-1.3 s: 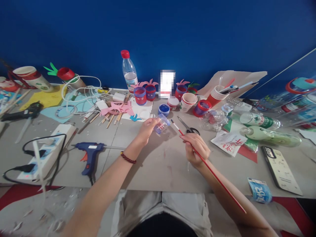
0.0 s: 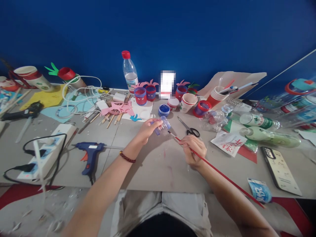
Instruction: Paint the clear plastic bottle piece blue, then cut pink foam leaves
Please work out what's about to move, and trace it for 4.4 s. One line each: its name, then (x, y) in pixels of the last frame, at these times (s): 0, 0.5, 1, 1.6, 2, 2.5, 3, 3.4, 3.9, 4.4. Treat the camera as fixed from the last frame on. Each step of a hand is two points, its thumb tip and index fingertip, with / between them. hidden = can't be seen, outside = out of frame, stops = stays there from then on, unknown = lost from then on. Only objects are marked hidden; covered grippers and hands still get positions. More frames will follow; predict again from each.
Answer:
long red paintbrush: (211, 165) (208, 167) (214, 169) (208, 166) (219, 170) (218, 167) (212, 166) (218, 168) (237, 147) (191, 79)
left hand: (163, 120)/(160, 122) (165, 124)/(161, 123) (161, 119)/(161, 125) (161, 118)/(161, 123) (161, 118)/(161, 123) (166, 123)/(161, 124) (171, 131)/(164, 125) (165, 123)/(161, 123) (169, 126)/(163, 123) (169, 128)/(165, 123)
right hand: (186, 145)/(179, 147) (186, 144)/(178, 143) (188, 146)/(181, 146) (185, 144)/(179, 145) (189, 145)/(183, 147) (187, 143)/(181, 144) (188, 143)/(181, 141) (187, 145)/(181, 147) (200, 128)/(194, 126) (170, 95)/(172, 101)

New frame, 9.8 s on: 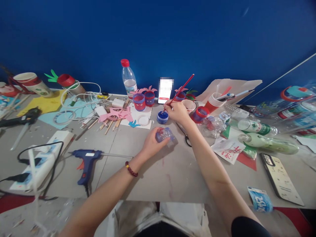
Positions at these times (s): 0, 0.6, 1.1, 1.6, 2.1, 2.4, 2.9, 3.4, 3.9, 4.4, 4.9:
clear plastic bottle piece with blue paint: (165, 136) (166, 136) (166, 136) (166, 136) (163, 132) (162, 132) stops
long red paintbrush: (179, 93) (180, 90) (178, 91) (182, 90) (217, 81) (225, 120) (214, 159) (213, 165) stops
left hand: (169, 138)/(164, 132) (169, 138)/(164, 132) (169, 138)/(164, 132) (170, 138)/(165, 132) (168, 136)/(162, 128) (167, 135)/(160, 126) stops
right hand: (165, 105)/(165, 110) (166, 104)/(166, 109) (166, 105)/(166, 111) (167, 104)/(167, 109) (179, 95)/(176, 99) (185, 109)/(181, 107) (188, 141)/(183, 139) (185, 143)/(179, 141) stops

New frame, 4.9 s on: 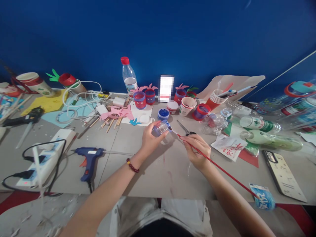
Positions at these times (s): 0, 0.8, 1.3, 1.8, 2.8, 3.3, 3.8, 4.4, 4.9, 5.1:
long red paintbrush: (214, 163) (216, 161) (215, 163) (216, 163) (214, 164) (216, 162) (216, 162) (219, 157) (223, 152) (218, 148)
left hand: (167, 131)/(161, 124) (162, 126)/(159, 124) (168, 136)/(165, 125) (167, 133)/(161, 124) (167, 132)/(162, 125) (165, 129)/(159, 125) (168, 133)/(162, 128) stops
right hand: (185, 141)/(180, 139) (187, 140)/(182, 140) (187, 141)/(182, 138) (187, 142)/(181, 142) (186, 141)/(180, 140) (188, 141)/(182, 140) (187, 142)/(181, 142) (189, 141)/(184, 142) (192, 140)/(187, 142) (191, 139)/(186, 140)

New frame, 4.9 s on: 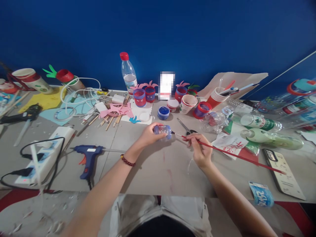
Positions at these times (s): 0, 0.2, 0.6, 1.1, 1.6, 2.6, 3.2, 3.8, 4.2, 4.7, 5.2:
long red paintbrush: (223, 151) (219, 146) (216, 143) (218, 141) (220, 142) (219, 143) (220, 144) (220, 146) stops
left hand: (168, 135)/(163, 127) (167, 133)/(160, 126) (166, 131)/(161, 128) (167, 133)/(162, 128) (167, 134)/(163, 127) (166, 133)/(162, 128) (166, 132)/(162, 128) (163, 128)/(161, 126) (165, 130)/(162, 128) stops

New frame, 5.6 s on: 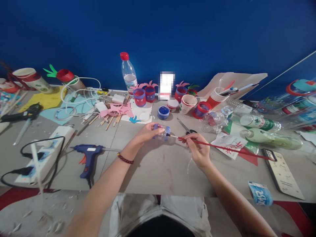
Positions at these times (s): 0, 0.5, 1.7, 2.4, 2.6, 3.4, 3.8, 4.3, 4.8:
long red paintbrush: (218, 147) (217, 145) (220, 143) (219, 140) (217, 140) (218, 141) (219, 141) (220, 140) (215, 149)
left hand: (166, 129)/(163, 128) (167, 130)/(163, 128) (167, 131)/(164, 129) (167, 135)/(163, 126) (166, 134)/(162, 125) (165, 136)/(163, 126) (165, 136)/(163, 126) (165, 136)/(162, 122) (170, 138)/(165, 115)
right hand: (188, 139)/(185, 140) (188, 137)/(186, 138) (193, 135)/(190, 138) (194, 133)/(192, 136) (191, 134)/(189, 137) (192, 134)/(190, 137) (191, 134)/(189, 137) (193, 132)/(191, 136) (194, 133)/(192, 129)

